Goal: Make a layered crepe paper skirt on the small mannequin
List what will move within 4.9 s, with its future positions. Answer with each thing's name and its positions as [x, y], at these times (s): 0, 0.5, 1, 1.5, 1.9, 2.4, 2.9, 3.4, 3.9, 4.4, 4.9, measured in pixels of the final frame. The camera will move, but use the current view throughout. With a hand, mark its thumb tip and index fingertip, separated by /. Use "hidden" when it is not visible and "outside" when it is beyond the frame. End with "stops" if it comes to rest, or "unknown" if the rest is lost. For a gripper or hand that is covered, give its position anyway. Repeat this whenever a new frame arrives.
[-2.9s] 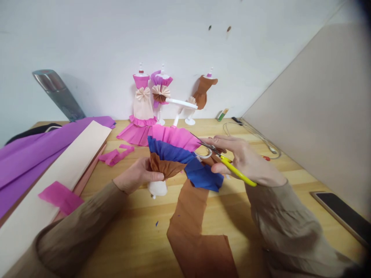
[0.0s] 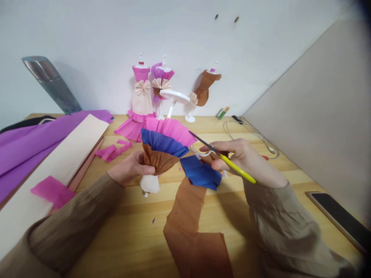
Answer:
small mannequin with brown, blue and pink layered skirt: [163, 144] [165, 147] [167, 149] [169, 152] [169, 152] [170, 151] [171, 151] [172, 153] [170, 150] [168, 147] [172, 153]
yellow-handled scissors: [222, 157] [220, 158] [220, 159] [220, 160] [221, 160] [222, 160] [223, 160] [221, 162] [245, 156] [228, 161] [225, 163]
right hand: [209, 166]/[203, 159] [205, 167]/[200, 156] [204, 169]/[204, 160] [204, 170]/[204, 159] [206, 170]/[205, 160] [210, 171]/[206, 163] [210, 171]/[210, 164] [207, 173]/[205, 160] [225, 164]/[213, 154] [212, 171]/[213, 160] [207, 171]/[205, 156]

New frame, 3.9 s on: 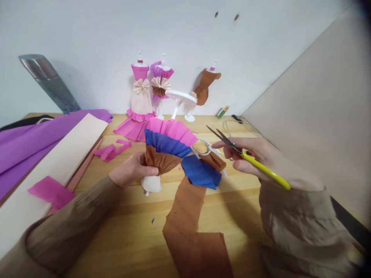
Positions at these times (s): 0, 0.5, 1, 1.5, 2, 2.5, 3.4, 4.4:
small mannequin with brown, blue and pink layered skirt: [169, 149] [167, 147] [171, 152] [172, 153] [172, 154] [173, 154] [173, 154] [175, 157]
yellow-handled scissors: [245, 155] [227, 160] [225, 162] [224, 162] [224, 162] [226, 162] [226, 160] [229, 163]
right hand: [224, 164]/[212, 153] [211, 170]/[213, 160] [207, 170]/[204, 155] [207, 172]/[205, 156] [208, 173]/[208, 160] [210, 173]/[208, 160] [210, 171]/[218, 166] [215, 177]/[215, 165]

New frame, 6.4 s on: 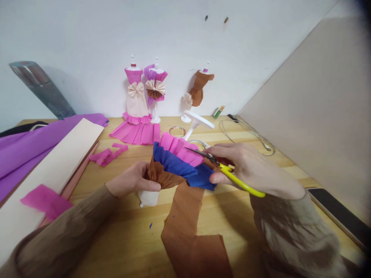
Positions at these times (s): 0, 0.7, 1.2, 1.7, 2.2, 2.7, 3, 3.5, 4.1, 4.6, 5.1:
yellow-handled scissors: [223, 167] [223, 167] [224, 166] [225, 166] [227, 166] [229, 165] [228, 166] [230, 164] [227, 165] [223, 165] [223, 165]
left hand: [163, 190]/[157, 182] [164, 188]/[159, 180] [164, 188]/[162, 179] [164, 187]/[161, 179] [164, 185]/[156, 178] [165, 179]/[156, 175] [167, 182]/[154, 175] [165, 178]/[155, 175] [163, 178]/[154, 176] [167, 181]/[159, 179] [167, 180]/[155, 180]
right hand: [208, 182]/[210, 167] [209, 180]/[217, 169] [210, 181]/[213, 169] [211, 179]/[219, 171] unknown

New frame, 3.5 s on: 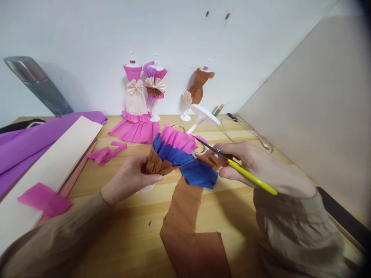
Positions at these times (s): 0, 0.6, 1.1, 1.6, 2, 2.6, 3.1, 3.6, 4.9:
small mannequin with brown, blue and pink layered skirt: [172, 154] [173, 154] [173, 153] [173, 153] [174, 154] [171, 151] [169, 150] [168, 149] [145, 153]
yellow-handled scissors: [230, 162] [227, 162] [223, 163] [223, 163] [224, 163] [227, 163] [227, 162] [235, 154] [188, 200]
left hand: [164, 176]/[154, 173] [162, 176]/[153, 174] [167, 179]/[158, 177] [166, 178]/[154, 178] [165, 178]/[156, 177] [163, 176]/[154, 176] [164, 176]/[152, 174] [164, 175]/[159, 170] [133, 189]/[151, 181]
right hand: [214, 172]/[221, 167] [214, 174]/[221, 169] [207, 175]/[215, 165] [207, 175]/[212, 164] [206, 174]/[216, 165] [211, 175]/[220, 166] [209, 172]/[217, 165] [215, 161]/[216, 155] [182, 208]/[185, 199]

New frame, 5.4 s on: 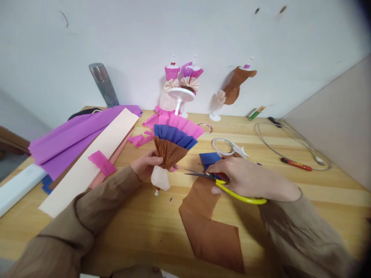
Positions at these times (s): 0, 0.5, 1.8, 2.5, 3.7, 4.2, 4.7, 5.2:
small mannequin with brown, blue and pink layered skirt: [173, 137] [183, 147] [191, 153] [191, 153] [189, 150] stops
yellow-handled scissors: [219, 182] [247, 168] [238, 171] [239, 171] [241, 169] [237, 167] stops
left hand: [164, 161]/[174, 161] [181, 170]/[179, 167] [188, 179]/[187, 176] [187, 179]/[183, 175] [185, 175]/[183, 170] [185, 175]/[182, 172] [184, 176]/[180, 175] [185, 176]/[177, 174]
right hand: [213, 189]/[221, 184] [226, 177]/[221, 163] [219, 179]/[218, 164] [221, 181]/[226, 170] [226, 179]/[225, 167] [219, 175]/[223, 163] [216, 175]/[224, 166] [217, 176]/[222, 167]

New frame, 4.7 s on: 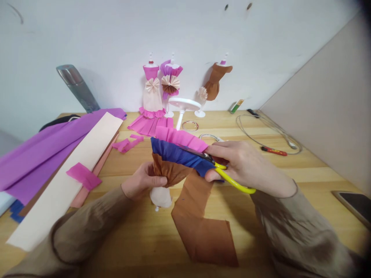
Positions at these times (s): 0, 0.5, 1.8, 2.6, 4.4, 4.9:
yellow-handled scissors: [218, 166] [218, 166] [217, 165] [217, 165] hidden [236, 157]

